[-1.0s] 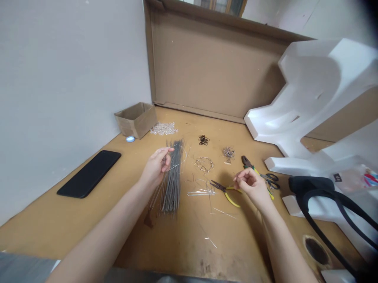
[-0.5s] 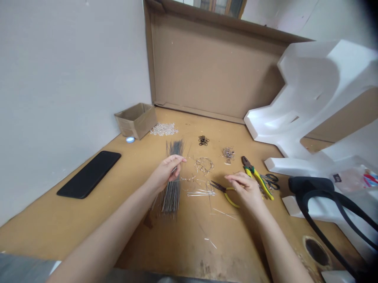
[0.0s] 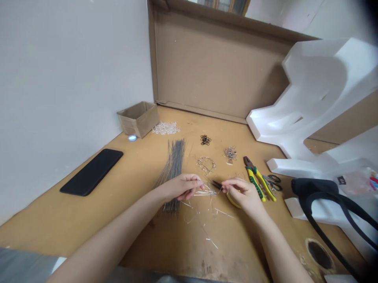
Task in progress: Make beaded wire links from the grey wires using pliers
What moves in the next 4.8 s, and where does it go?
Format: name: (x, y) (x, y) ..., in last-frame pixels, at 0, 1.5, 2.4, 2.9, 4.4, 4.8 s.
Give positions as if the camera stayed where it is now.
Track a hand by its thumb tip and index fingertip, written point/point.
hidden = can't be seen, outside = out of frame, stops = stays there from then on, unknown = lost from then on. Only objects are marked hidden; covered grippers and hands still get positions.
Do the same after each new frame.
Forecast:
thin wire strung with silver tube beads: (197, 209) (206, 223) (207, 224) (207, 224) (204, 217) (202, 218)
left hand: (202, 182)/(204, 190) (208, 194)/(207, 205) (210, 195)/(210, 204) (211, 197)/(205, 206) (208, 187)/(209, 202) (208, 189)/(210, 202)
right hand: (227, 186)/(222, 185) (218, 192)/(214, 188) (219, 189)/(217, 186) (216, 193)/(214, 190) (222, 198)/(212, 192) (222, 199)/(213, 193)

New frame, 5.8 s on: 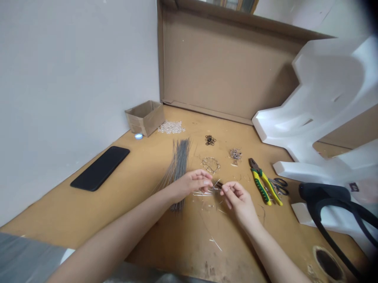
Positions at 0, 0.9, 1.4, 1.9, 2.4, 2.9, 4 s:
thin wire strung with silver tube beads: (211, 200) (210, 195) (210, 199) (214, 194) (215, 192) (212, 188) (214, 191)
left hand: (211, 183)/(211, 180) (209, 179)/(212, 184) (210, 180)/(213, 185) (210, 180)/(213, 180) (211, 180)/(213, 179) (204, 170)/(209, 176) (209, 175)/(214, 175)
right hand: (224, 186)/(224, 190) (225, 187)/(222, 186) (225, 186)/(220, 188) (232, 180)/(227, 181) (234, 181)/(229, 180) (227, 183)/(222, 186) (226, 185)/(221, 181)

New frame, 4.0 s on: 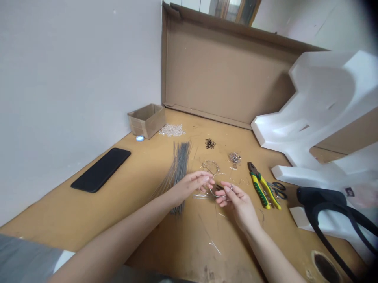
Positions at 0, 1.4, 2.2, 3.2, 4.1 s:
thin wire strung with silver tube beads: (214, 193) (218, 204) (213, 205) (212, 206) (208, 205)
left hand: (210, 178)/(214, 177) (212, 188)/(211, 192) (212, 195)/(213, 197) (211, 195)/(212, 198) (212, 193)/(215, 196)
right hand: (226, 188)/(221, 184) (227, 192)/(221, 191) (223, 199)/(217, 197) (221, 200)/(215, 198) (222, 199)/(216, 200)

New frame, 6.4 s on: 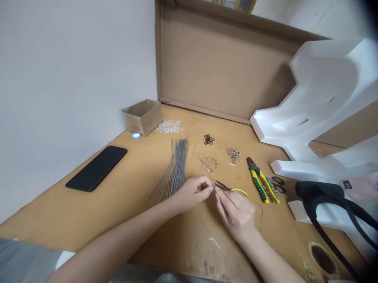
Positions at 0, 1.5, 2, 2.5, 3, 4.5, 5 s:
thin wire strung with silver tube beads: (211, 194) (208, 195) (207, 198) (207, 202) (206, 203) (209, 202) (209, 199)
right hand: (219, 199)/(215, 190) (225, 193)/(220, 190) (221, 195)/(216, 190) (221, 196)/(214, 193) (222, 194)/(219, 198) (221, 194)/(217, 197) (223, 193)/(221, 195)

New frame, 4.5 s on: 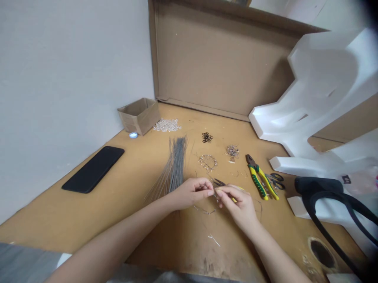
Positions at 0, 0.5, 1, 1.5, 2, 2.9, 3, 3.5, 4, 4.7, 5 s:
left hand: (213, 192)/(212, 194) (210, 182)/(207, 184) (213, 189)/(211, 190) (213, 194)/(212, 195) (211, 184)/(210, 189) (210, 180)/(214, 192) stops

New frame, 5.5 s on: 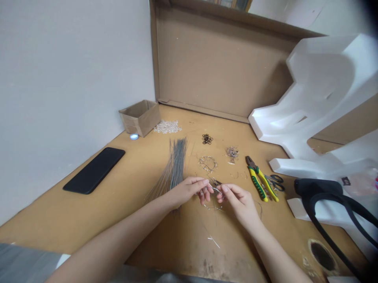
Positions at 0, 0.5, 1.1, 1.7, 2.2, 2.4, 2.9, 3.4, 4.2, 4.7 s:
left hand: (210, 180)/(213, 193) (209, 182)/(212, 190) (212, 189)/(212, 193) (211, 186)/(212, 194) (211, 191)/(209, 197) (211, 189)/(210, 186) (208, 191)/(210, 192) (208, 191)/(209, 193) stops
right hand: (222, 188)/(218, 190) (224, 187)/(217, 190) (223, 191)/(216, 196) (223, 189)/(215, 191) (220, 193)/(212, 194) (221, 193)/(213, 195) (218, 194)/(212, 192) (216, 197)/(209, 191) (215, 196)/(210, 194) (216, 194)/(214, 194)

